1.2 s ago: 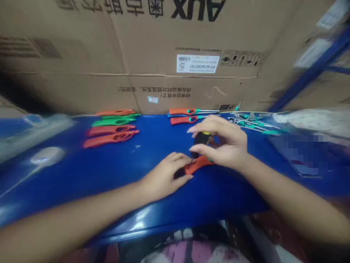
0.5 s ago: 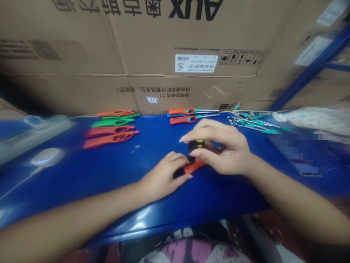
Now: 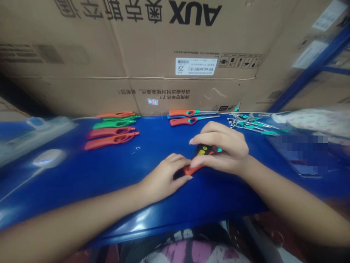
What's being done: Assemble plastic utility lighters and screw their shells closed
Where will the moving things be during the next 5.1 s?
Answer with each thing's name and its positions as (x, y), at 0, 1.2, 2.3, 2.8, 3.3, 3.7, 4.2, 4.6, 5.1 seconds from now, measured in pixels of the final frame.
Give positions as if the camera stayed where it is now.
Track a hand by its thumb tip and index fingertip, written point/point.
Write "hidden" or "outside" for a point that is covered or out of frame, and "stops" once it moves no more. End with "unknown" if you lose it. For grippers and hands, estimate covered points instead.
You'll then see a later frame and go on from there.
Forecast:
black and yellow screwdriver: (202, 151) (194, 145) (197, 146) (196, 148) (197, 151) (209, 131) (239, 120) (232, 129) hidden
assembled orange utility lighter: (192, 167) (201, 163) (202, 162) (200, 163) (199, 164) (203, 161) (198, 161) (188, 138) (189, 119)
left hand: (192, 178)/(195, 167) (192, 177)/(196, 164) (193, 177)/(195, 165) (192, 177)/(193, 167) (192, 176)/(193, 167) (188, 175)/(194, 161) (180, 167)/(183, 159) (173, 143)/(172, 138) (178, 122)/(177, 119)
right hand: (193, 160)/(188, 146) (199, 142)/(182, 132) (199, 147)/(183, 134) (195, 151)/(183, 141) (196, 154)/(182, 142) (209, 122)/(210, 117) (237, 126)/(235, 123) (231, 135)/(227, 132) (225, 126)/(224, 124)

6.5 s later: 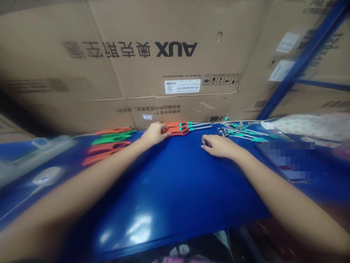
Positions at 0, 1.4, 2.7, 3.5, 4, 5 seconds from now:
orange lighter shell half: (114, 131) (114, 131) (117, 130) (117, 123) (171, 147) (173, 162)
left hand: (170, 133)/(168, 130) (173, 135)/(169, 129) (122, 133)/(121, 130) (123, 125)/(125, 126) (175, 149)/(176, 148) (165, 162)/(166, 150)
right hand: (204, 147)/(205, 146) (203, 147)/(206, 147) (203, 150)/(203, 152) (203, 150)/(203, 152) (187, 156)/(184, 143) (190, 145)/(192, 147)

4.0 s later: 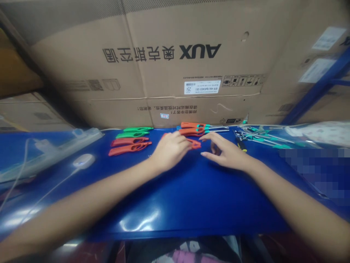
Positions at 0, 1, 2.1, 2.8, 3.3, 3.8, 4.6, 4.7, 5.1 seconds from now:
orange lighter shell half: (189, 145) (188, 159) (189, 173) stops
orange lighter shell half: (190, 143) (191, 146) (190, 159) (190, 159) (192, 159) (189, 155) stops
metal nozzle tube with wires: hidden hidden hidden hidden hidden hidden (257, 130) (258, 127) (259, 117)
left hand: (192, 148)/(192, 147) (180, 159)/(182, 148) (187, 174)/(194, 164) (185, 168)/(191, 164) (188, 172)/(195, 163) (190, 176)/(197, 168) (189, 176)/(196, 167) stops
right hand: (203, 155)/(200, 142) (206, 145)/(208, 147) (202, 166)/(201, 164) (202, 165)/(202, 166) (214, 143)/(211, 143) unknown

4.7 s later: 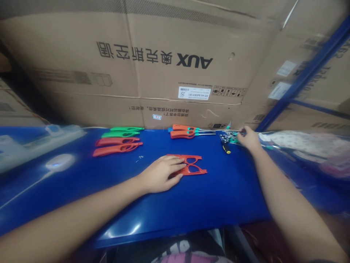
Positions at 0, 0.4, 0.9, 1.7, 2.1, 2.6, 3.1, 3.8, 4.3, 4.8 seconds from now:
orange lighter shell half: (187, 171) (187, 171) (187, 171) (190, 161) (188, 160) (189, 159) (188, 158) (186, 161) (183, 162) (182, 163)
metal nozzle tube with wires: (240, 132) (241, 123) (211, 132) (201, 155) (200, 156) (204, 157) (206, 163) (206, 163) (202, 165) (201, 165)
left hand: (181, 175)/(188, 167) (180, 174)/(187, 165) (178, 170)/(184, 162) (182, 166)/(187, 156) (179, 166)/(186, 158) (179, 163)/(185, 158) (179, 159)/(182, 158) (180, 163)/(184, 161) stops
right hand: (239, 135)/(238, 133) (236, 125)/(237, 123) (209, 135)/(206, 134) (200, 155)/(195, 157) (199, 157)/(195, 157) (199, 161)/(198, 160) (200, 166)/(199, 167) (202, 168)/(201, 168) (200, 168)/(200, 169) (202, 165)/(205, 169)

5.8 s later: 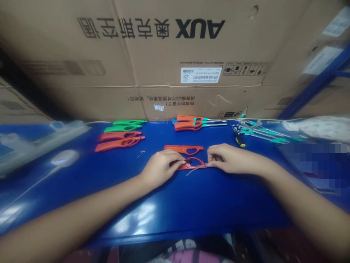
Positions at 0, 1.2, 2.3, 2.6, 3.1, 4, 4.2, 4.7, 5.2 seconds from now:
orange lighter shell half: (186, 164) (187, 165) (188, 161) (187, 162) (187, 163) (188, 162) (188, 162) (192, 161) (191, 161)
metal nozzle tube with wires: (209, 164) (207, 162) (208, 164) (206, 162) (208, 161) (209, 161) (211, 162) (223, 160) (223, 160)
left hand: (184, 162)/(187, 162) (183, 170)/(190, 161) (180, 171)/(193, 167) (179, 172)/(193, 168) (178, 172)/(192, 168) (178, 172)/(193, 168) (180, 171)/(192, 168) (180, 169)/(195, 164) (178, 168)/(193, 165)
right hand: (210, 163)/(213, 165) (201, 160)/(203, 161) (203, 169)/(203, 170) (201, 166)/(202, 165) (202, 165)/(203, 168) (203, 166)/(202, 167) (205, 170)/(202, 170) (239, 124)/(233, 116) (257, 131)/(249, 125)

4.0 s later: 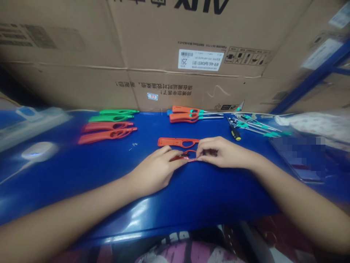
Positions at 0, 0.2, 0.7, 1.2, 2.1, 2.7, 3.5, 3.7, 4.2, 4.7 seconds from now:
metal nozzle tube with wires: (206, 154) (208, 156) (221, 153) (221, 154) (221, 154) (219, 154) hidden hidden hidden hidden
small teal plastic trigger: hidden hidden hidden hidden (243, 109) (206, 138) (192, 155) (192, 158) (189, 152) (190, 149)
left hand: (174, 166)/(189, 162) (175, 165)/(188, 161) (176, 163)/(191, 158) (174, 162)/(189, 158) (179, 161)/(189, 156) (177, 160)/(184, 155) (183, 163)/(186, 160) (184, 163)/(188, 159) (181, 158)/(184, 159) (180, 157)/(183, 153)
right hand: (200, 159)/(198, 161) (202, 163)/(199, 163) (236, 117)/(231, 109) (252, 125)/(245, 119) (244, 114)/(239, 112) (203, 139)/(206, 133) (190, 152)/(192, 156) (191, 152)/(192, 158) (192, 157)/(188, 157) (196, 151)/(194, 153)

